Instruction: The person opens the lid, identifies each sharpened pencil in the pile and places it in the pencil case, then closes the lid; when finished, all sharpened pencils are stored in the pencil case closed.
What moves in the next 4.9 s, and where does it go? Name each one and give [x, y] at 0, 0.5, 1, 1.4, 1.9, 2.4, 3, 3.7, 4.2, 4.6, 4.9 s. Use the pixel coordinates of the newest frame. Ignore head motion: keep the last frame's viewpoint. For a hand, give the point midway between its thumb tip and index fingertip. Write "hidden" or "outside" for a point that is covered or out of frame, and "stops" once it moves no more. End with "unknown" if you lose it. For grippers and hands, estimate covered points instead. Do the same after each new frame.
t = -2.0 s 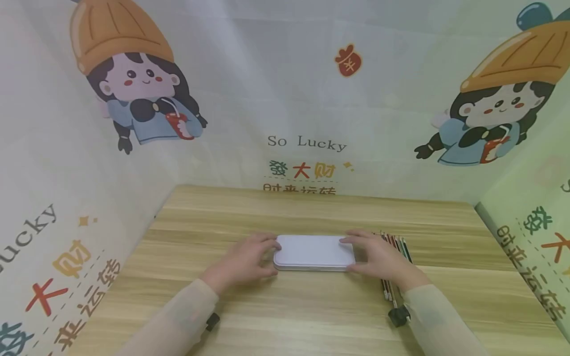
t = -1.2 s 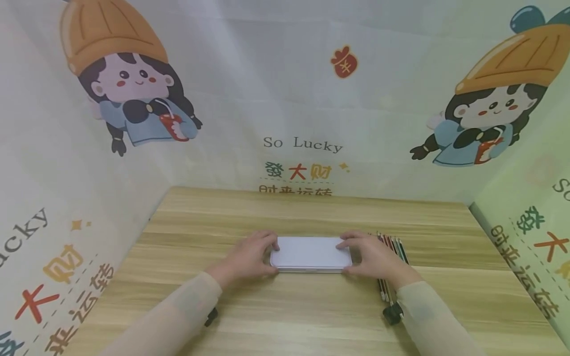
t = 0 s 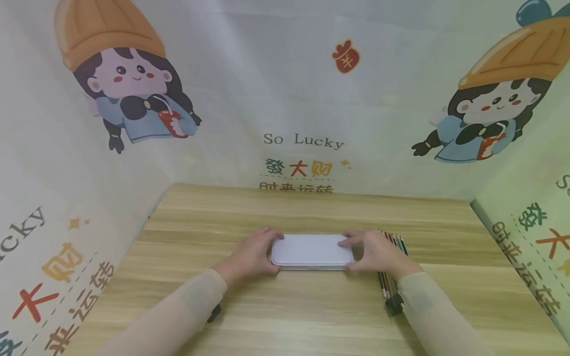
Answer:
right hand: [331, 250] [332, 248] [331, 247] [334, 233] [337, 218] [336, 216] [333, 216] [338, 215] [364, 224] [383, 232] [387, 242]

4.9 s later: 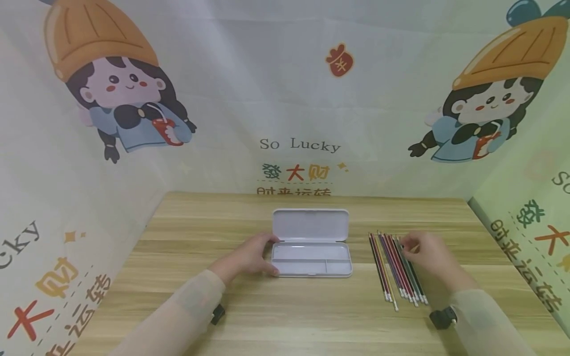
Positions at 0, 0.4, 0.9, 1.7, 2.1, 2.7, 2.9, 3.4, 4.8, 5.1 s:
dark green striped pencil: [413, 270] [413, 271] [419, 271] [415, 261] [409, 259] [381, 257] [371, 258] [346, 252] [312, 255] [311, 255]
right hand: [386, 244] [393, 250] [394, 252] [390, 246] [380, 246] [358, 250] [350, 250] [328, 246] [297, 249] [299, 247]

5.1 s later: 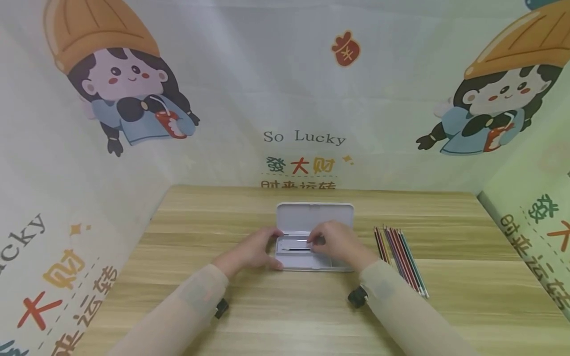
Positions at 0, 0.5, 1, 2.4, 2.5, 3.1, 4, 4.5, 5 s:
light blue pencil: [412, 263] hidden hidden [416, 264] [417, 264] [418, 263] [418, 259] [389, 251] [368, 250]
right hand: [303, 242] [323, 244] [356, 241] [395, 247] [396, 246] [396, 246] [392, 243] [368, 245] [350, 244]

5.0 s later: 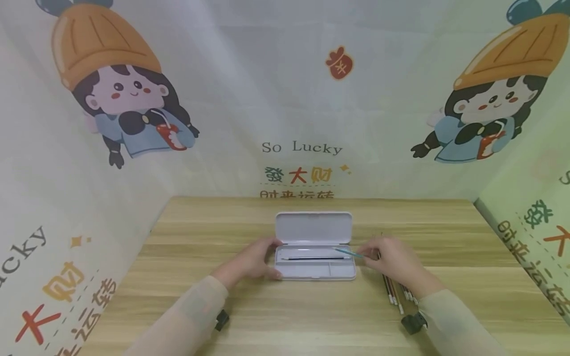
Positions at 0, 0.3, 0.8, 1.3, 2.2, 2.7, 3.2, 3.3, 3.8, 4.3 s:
light blue pencil: [367, 257] [352, 256] [335, 250] [322, 250] [315, 255] stops
right hand: [349, 252] [338, 250] [322, 246] [310, 245] [303, 247] [313, 247] [339, 242] [344, 242] [364, 245] [381, 249]

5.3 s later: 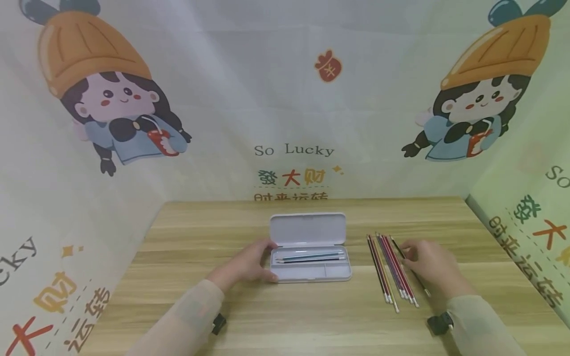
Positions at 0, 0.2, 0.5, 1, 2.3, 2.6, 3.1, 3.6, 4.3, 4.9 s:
black striped pencil: [410, 266] [410, 266] [410, 264] [411, 258] [369, 259] [357, 256] [339, 255] [321, 254] [311, 257] [310, 258]
right hand: [387, 251] [387, 251] [389, 250] [387, 246] [352, 252] [340, 251] [324, 250] [309, 250] [297, 251] [300, 253]

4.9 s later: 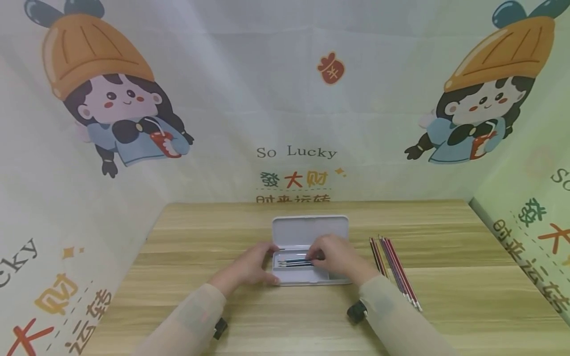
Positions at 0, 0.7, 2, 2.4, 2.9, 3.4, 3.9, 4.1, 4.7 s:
pink striped pencil: [399, 271] [399, 271] [399, 271] [399, 271] [399, 271] [398, 271] [396, 271] [398, 269] [380, 265]
right hand: [302, 255] [323, 256] [367, 257] [373, 258] [378, 256] [373, 255] [373, 254] [374, 253] [363, 258]

